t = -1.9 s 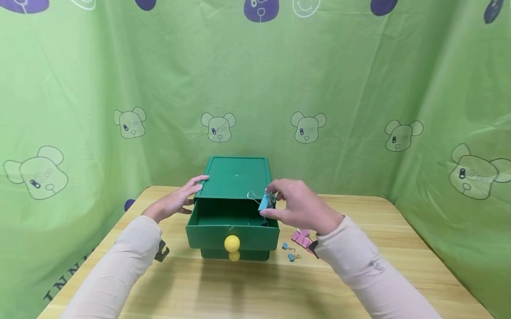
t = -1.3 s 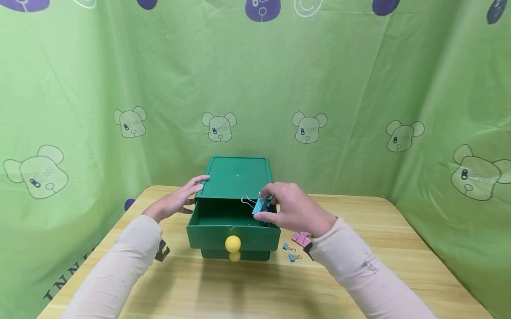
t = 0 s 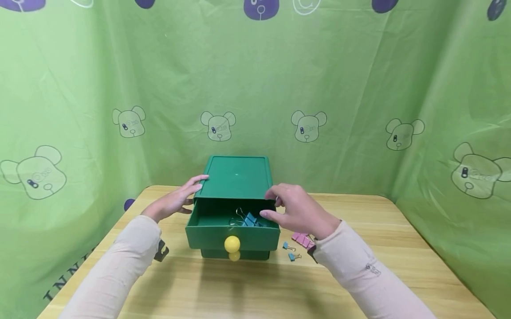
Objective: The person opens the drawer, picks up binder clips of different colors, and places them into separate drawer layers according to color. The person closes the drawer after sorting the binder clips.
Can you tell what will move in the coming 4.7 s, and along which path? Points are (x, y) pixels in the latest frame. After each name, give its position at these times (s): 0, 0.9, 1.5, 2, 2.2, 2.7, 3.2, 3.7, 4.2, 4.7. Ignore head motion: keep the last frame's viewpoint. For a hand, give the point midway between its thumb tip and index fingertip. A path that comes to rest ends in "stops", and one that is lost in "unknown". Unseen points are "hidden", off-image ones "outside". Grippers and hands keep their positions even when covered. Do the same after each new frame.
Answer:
small blue binder clip: (292, 257) (292, 257) (292, 257) (292, 257) (292, 257) (292, 259) (290, 258) (292, 257) (292, 250) (293, 241)
right hand: (275, 206) (294, 209) (298, 228) (300, 247) (300, 252) (302, 261) (301, 258) (304, 257) (305, 250) (305, 241)

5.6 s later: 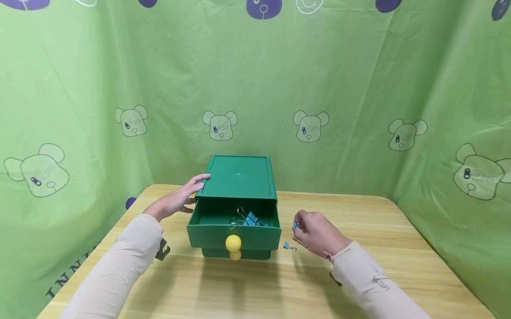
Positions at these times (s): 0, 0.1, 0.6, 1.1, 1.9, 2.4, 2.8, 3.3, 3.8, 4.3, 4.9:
small blue binder clip: (295, 226) (296, 225) (294, 218) (292, 212) (287, 203) (281, 199) (274, 198) (265, 198) (266, 224) stops
right hand: (307, 227) (307, 226) (306, 218) (304, 214) (299, 205) (292, 200) (285, 199) (275, 200) (277, 197) (295, 196) (296, 233)

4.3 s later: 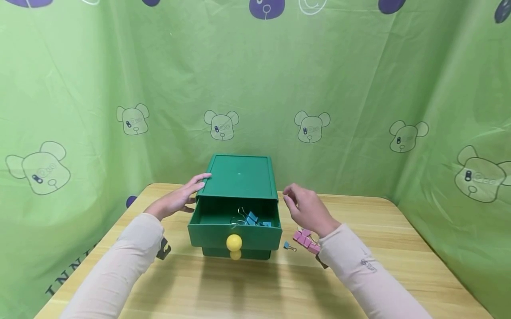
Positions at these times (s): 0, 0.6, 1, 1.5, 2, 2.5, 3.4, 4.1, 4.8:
small blue binder clip: (287, 245) (287, 245) (287, 245) (289, 248) (290, 234) (289, 221) (288, 207) (276, 198) hidden
right hand: (296, 197) (297, 233) (297, 247) (301, 250) (300, 233) (300, 219) (298, 206) (286, 198) (284, 193)

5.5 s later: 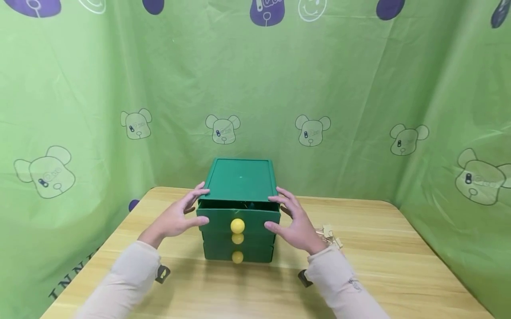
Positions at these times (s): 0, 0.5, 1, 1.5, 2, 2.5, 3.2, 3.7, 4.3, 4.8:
green middle drawer with yellow knob: (238, 239) (238, 239) (238, 239) (238, 239) (239, 235) (236, 249) (236, 262) stops
right hand: (279, 209) (280, 205) (281, 207) (250, 239) (248, 247) (247, 272) (248, 294) (252, 287) (294, 234) (333, 229)

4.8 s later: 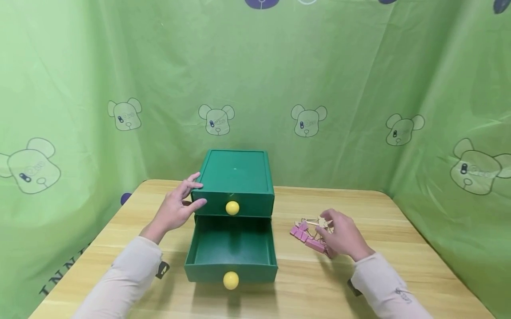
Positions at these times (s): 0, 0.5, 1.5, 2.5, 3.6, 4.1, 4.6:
bunch of large pink binder clips: hidden (332, 251) (332, 249) (336, 245) (327, 233) (317, 228) (307, 226)
right hand: (329, 221) (338, 240) (339, 245) (346, 244) (331, 231) (322, 225) (314, 222)

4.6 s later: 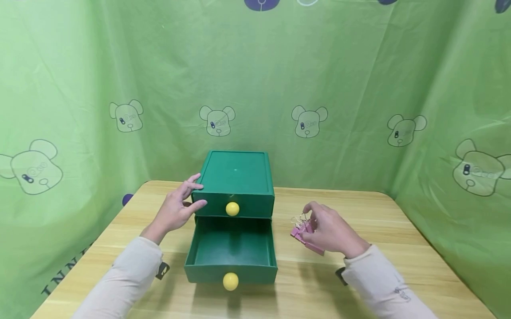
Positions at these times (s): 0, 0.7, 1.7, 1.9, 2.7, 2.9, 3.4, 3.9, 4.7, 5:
bunch of large pink binder clips: (307, 227) (296, 226) (277, 228) (272, 229) (262, 231) (258, 248) stops
right hand: (315, 224) (304, 222) (284, 224) (280, 224) (270, 226) (270, 224) (281, 223) (308, 219) (323, 247) (325, 248)

